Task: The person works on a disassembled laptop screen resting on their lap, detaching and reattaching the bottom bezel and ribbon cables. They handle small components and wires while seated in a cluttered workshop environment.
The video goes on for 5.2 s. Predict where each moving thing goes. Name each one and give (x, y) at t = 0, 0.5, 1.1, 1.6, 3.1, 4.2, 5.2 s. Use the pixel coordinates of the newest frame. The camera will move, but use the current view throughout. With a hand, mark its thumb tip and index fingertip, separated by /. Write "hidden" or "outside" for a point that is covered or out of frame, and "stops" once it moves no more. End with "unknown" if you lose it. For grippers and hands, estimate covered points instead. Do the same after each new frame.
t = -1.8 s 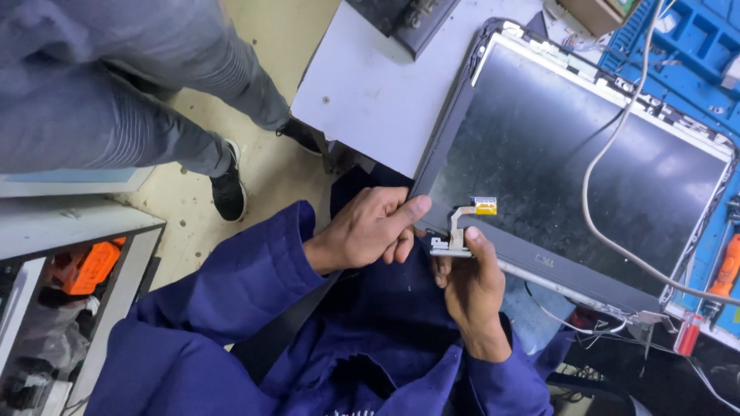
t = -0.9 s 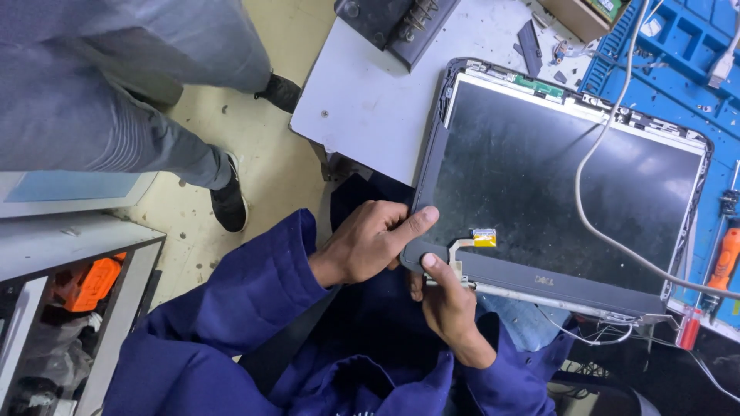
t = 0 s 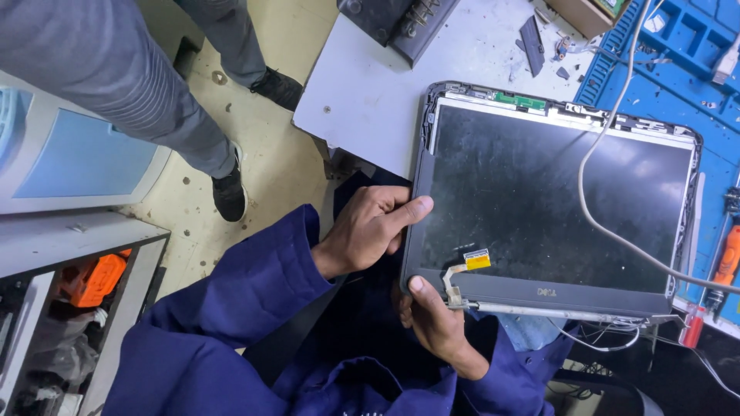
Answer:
laptop screen assembly: (555, 202) (551, 206) (547, 204) (568, 208) (567, 218) stops
L-shaped black Dell bezel piece: (509, 290) (511, 296) (508, 297) (506, 279) (550, 254) (630, 227) outside
left hand: (431, 202)/(391, 234) (434, 205)/(391, 243) (424, 180)/(390, 224) (424, 201)/(422, 167) (431, 181)/(437, 120) (507, 379)/(491, 371) (467, 364)/(467, 358)
right hand: (416, 281)/(405, 309) (416, 291)/(410, 324) (416, 296)/(415, 316) (402, 313)/(387, 277) (728, 279)/(728, 268) outside unknown

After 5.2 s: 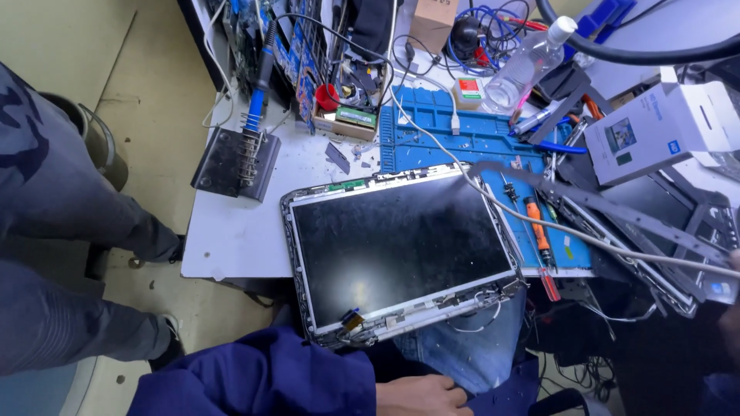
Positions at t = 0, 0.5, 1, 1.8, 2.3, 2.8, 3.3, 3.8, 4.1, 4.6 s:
L-shaped black Dell bezel piece: (518, 145) (559, 96) (499, 142) stops
straight black Dell bezel strip: (630, 237) (630, 237) (630, 237) (647, 240) (650, 232) (603, 279) (457, 279) (446, 293) stops

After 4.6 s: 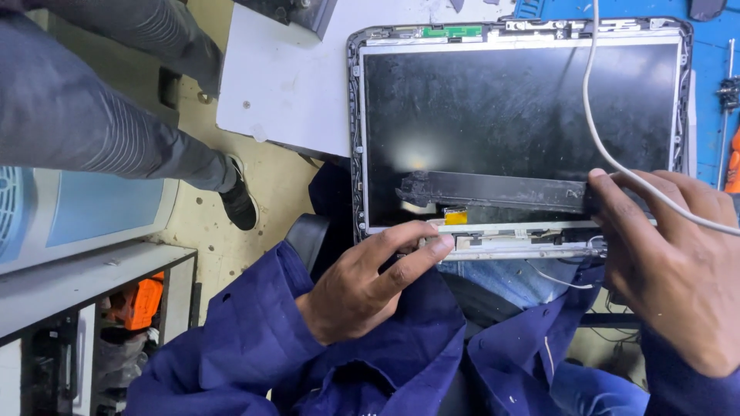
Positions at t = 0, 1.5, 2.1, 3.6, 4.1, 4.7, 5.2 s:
laptop screen assembly: (518, 136) (518, 136) (518, 136) (532, 141) (536, 144) (539, 141) (562, 134)
straight black Dell bezel strip: (520, 193) (504, 234) (506, 242) (525, 235) (530, 235) (540, 232) (557, 222)
left hand: (395, 251)/(443, 248) (397, 254)/(426, 223) (397, 266)/(398, 227) (395, 251)/(392, 257) (399, 252)/(395, 256) (444, 255)/(450, 243) (440, 268)/(458, 243)
right hand: (610, 216)/(595, 173) (567, 257)/(546, 207) (562, 257)/(542, 217) (546, 241)/(546, 237) (548, 240)/(545, 239) (546, 233)/(547, 242) (533, 233)/(536, 241)

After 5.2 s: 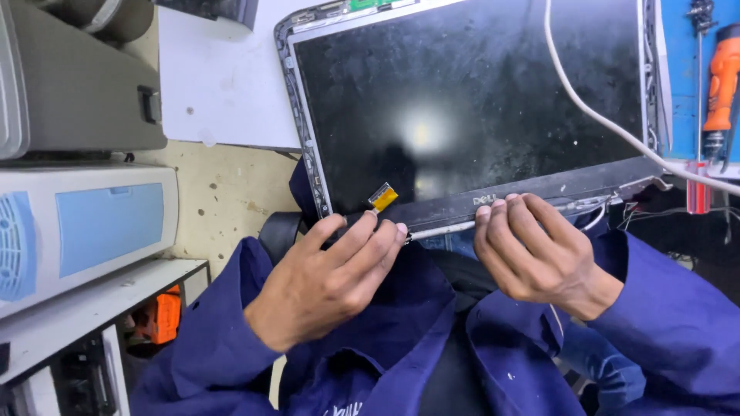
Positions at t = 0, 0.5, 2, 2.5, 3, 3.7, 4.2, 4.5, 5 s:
laptop screen assembly: (472, 106) (486, 113) (507, 71) (507, 71) (417, 120) (414, 130) (411, 128) (406, 127) (394, 134)
straight black Dell bezel strip: (486, 201) (526, 203) (511, 183) (511, 183) (453, 218) (454, 213) (447, 214) (445, 215) (434, 228)
left hand: (383, 262)/(403, 233) (459, 234)/(462, 226) (537, 342)/(512, 342) outside/(575, 394) (463, 278)/(454, 263) (487, 250)/(506, 232) (480, 250)/(497, 227) (462, 239)/(456, 244) (449, 240)/(445, 208)
right hand: (479, 212)/(485, 220) (496, 224)/(494, 221) (550, 305)/(513, 261) (524, 210)/(520, 198) (561, 248)/(554, 252) (521, 229)/(505, 233) (537, 234)/(523, 230) (529, 232)/(519, 215) (628, 233)/(661, 240)

